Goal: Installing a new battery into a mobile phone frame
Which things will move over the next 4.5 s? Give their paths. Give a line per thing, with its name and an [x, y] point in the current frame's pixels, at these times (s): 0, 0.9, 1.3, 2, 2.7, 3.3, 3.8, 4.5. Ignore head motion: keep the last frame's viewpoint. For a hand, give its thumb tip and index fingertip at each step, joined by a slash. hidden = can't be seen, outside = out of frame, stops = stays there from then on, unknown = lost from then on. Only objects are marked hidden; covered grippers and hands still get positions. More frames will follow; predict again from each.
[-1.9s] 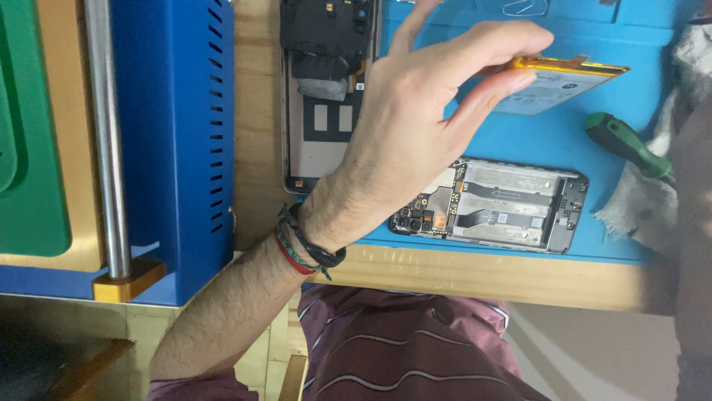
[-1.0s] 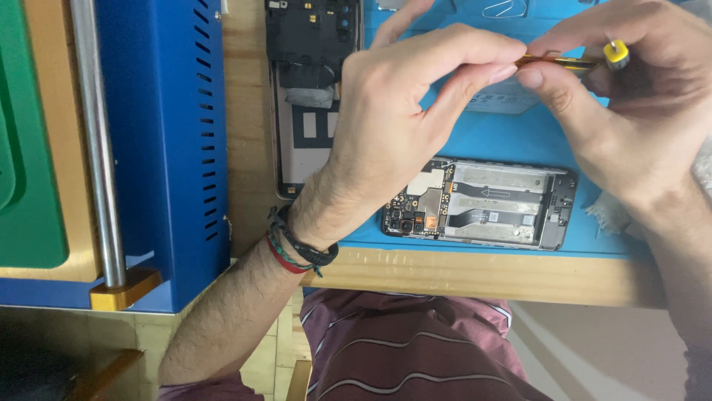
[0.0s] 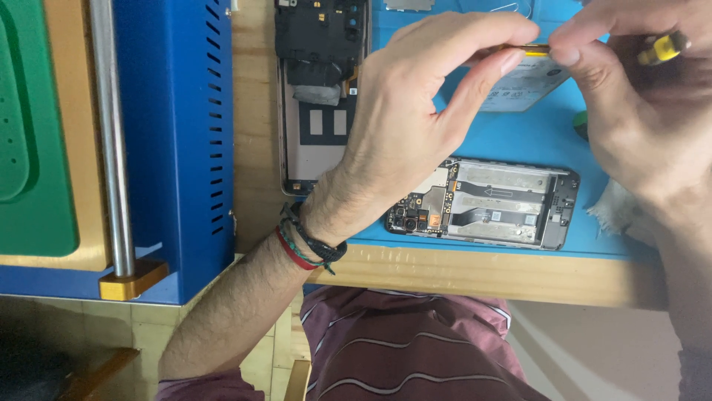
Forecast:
white phone battery with yellow edges: [523, 78] [518, 74] [545, 100] [522, 208] [508, 208] [506, 207] [520, 211] [505, 214]
yellow and black metal pry tool: [662, 50] [590, 92] hidden hidden hidden hidden hidden hidden
left hand: [515, 49]/[527, 42] [478, 38]/[479, 16] [488, 122]/[484, 91] [392, 226]/[391, 229] [401, 216]/[402, 221] [415, 207]/[422, 205] [394, 220]/[402, 230] [409, 219]/[411, 229]
right hand: [562, 29]/[565, 44] [622, 85]/[622, 41] [497, 149]/[600, 52] [531, 255]/[517, 189] [525, 248]/[503, 189] [522, 247]/[501, 192] [532, 260]/[521, 198] [519, 260]/[504, 202]

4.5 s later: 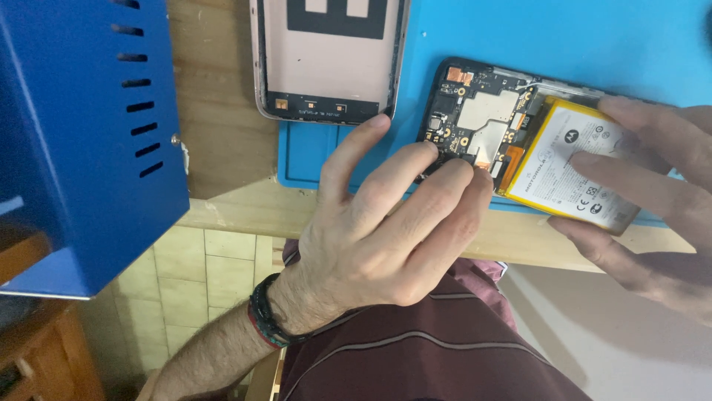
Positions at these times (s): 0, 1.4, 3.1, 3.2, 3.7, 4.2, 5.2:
white phone battery with yellow edges: [574, 166] [616, 149] hidden hidden outside hidden outside
left hand: [474, 173]/[473, 188] [488, 183]/[493, 187] unknown
right hand: [577, 225]/[581, 150] [602, 223]/[631, 140] unknown

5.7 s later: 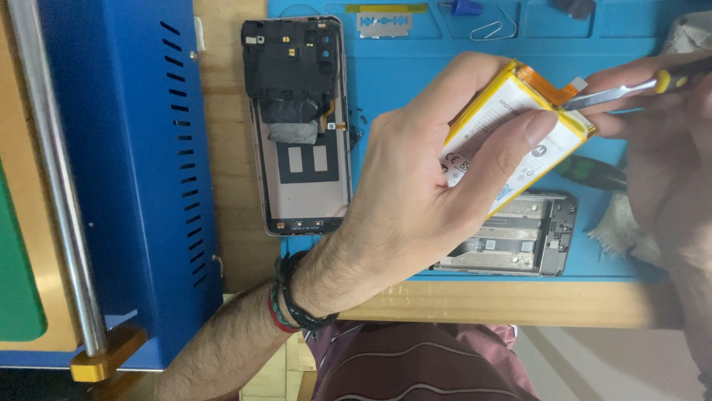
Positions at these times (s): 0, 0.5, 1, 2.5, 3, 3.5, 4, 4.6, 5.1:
white phone battery with yellow edges: [514, 141] [515, 148] [517, 166] [506, 187] [514, 198] [510, 199] [548, 137] [545, 124] [537, 139]
yellow and black metal pry tool: [684, 77] [688, 85] [674, 94] [653, 79] [652, 81] [654, 82] [676, 34] [647, 22] [620, 36]
left hand: [539, 125]/[535, 106] [532, 119]/[528, 112] [520, 113]/[504, 123] [551, 166]/[506, 149] [560, 185]/[510, 156] [556, 186]/[504, 160] [589, 134]/[537, 100] [584, 122]/[529, 85] [510, 147]/[514, 113]
right hand: [702, 87]/[618, 83] [702, 96]/[613, 99] [695, 94]/[590, 110] [667, 76]/[649, 51] [661, 78]/[645, 51] [647, 84]/[643, 52] [692, 31]/[659, 13] [658, 17]/[629, 29] [633, 24]/[577, 48]

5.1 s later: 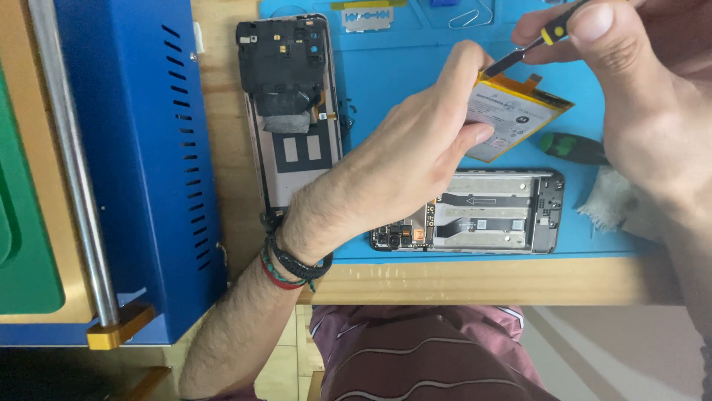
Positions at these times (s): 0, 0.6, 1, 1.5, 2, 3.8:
yellow and black metal pry tool: [578, 16] outside outside outside outside hidden
left hand: [489, 127]/[487, 94] [493, 114]/[473, 102] [496, 111]/[482, 73] [492, 116]/[466, 85] [496, 124]/[464, 92] [492, 114]/[479, 76]
right hand: [584, 2]/[545, 31] outside/[551, 4] [560, 13]/outside [563, 19]/outside [581, 28]/outside outside/[709, 14]

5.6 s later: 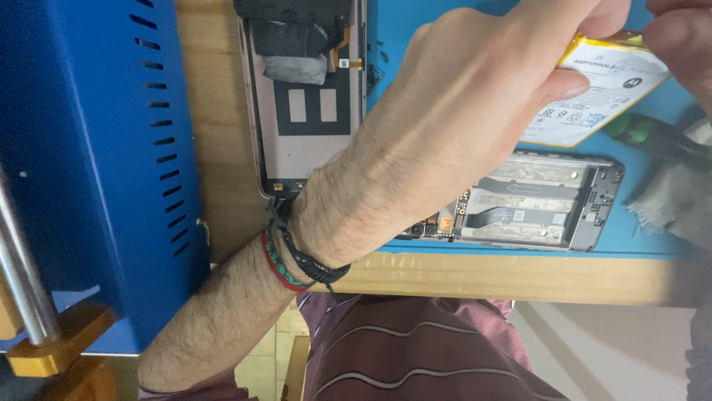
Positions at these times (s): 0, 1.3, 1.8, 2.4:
white phone battery with yellow edges: [590, 91] [585, 117] stops
yellow and black metal pry tool: hidden [686, 52] [676, 80] [682, 72]
left hand: [568, 90]/[582, 43] [590, 99]/[587, 44] [594, 106]/[582, 65] [589, 115]/[591, 62]
right hand: [658, 32]/[654, 10] [643, 36]/[623, 27] [676, 68]/[629, 39] [676, 69]/[623, 46]

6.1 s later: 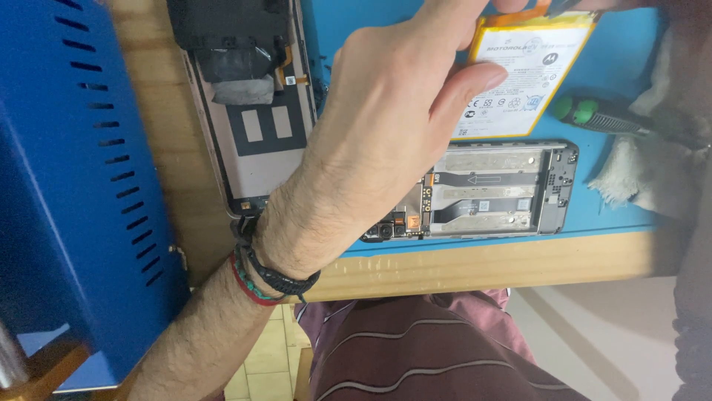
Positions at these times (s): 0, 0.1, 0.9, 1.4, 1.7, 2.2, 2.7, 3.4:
yellow and black metal pry tool: hidden hidden hidden [568, 3] [571, 2] outside outside outside
left hand: [494, 76]/[500, 3] [493, 77]/outside [483, 80]/[499, 21] [483, 81]/[499, 29] [481, 79]/[500, 27] [480, 82]/[496, 31] [482, 85]/[484, 42] [488, 93]/[475, 28]

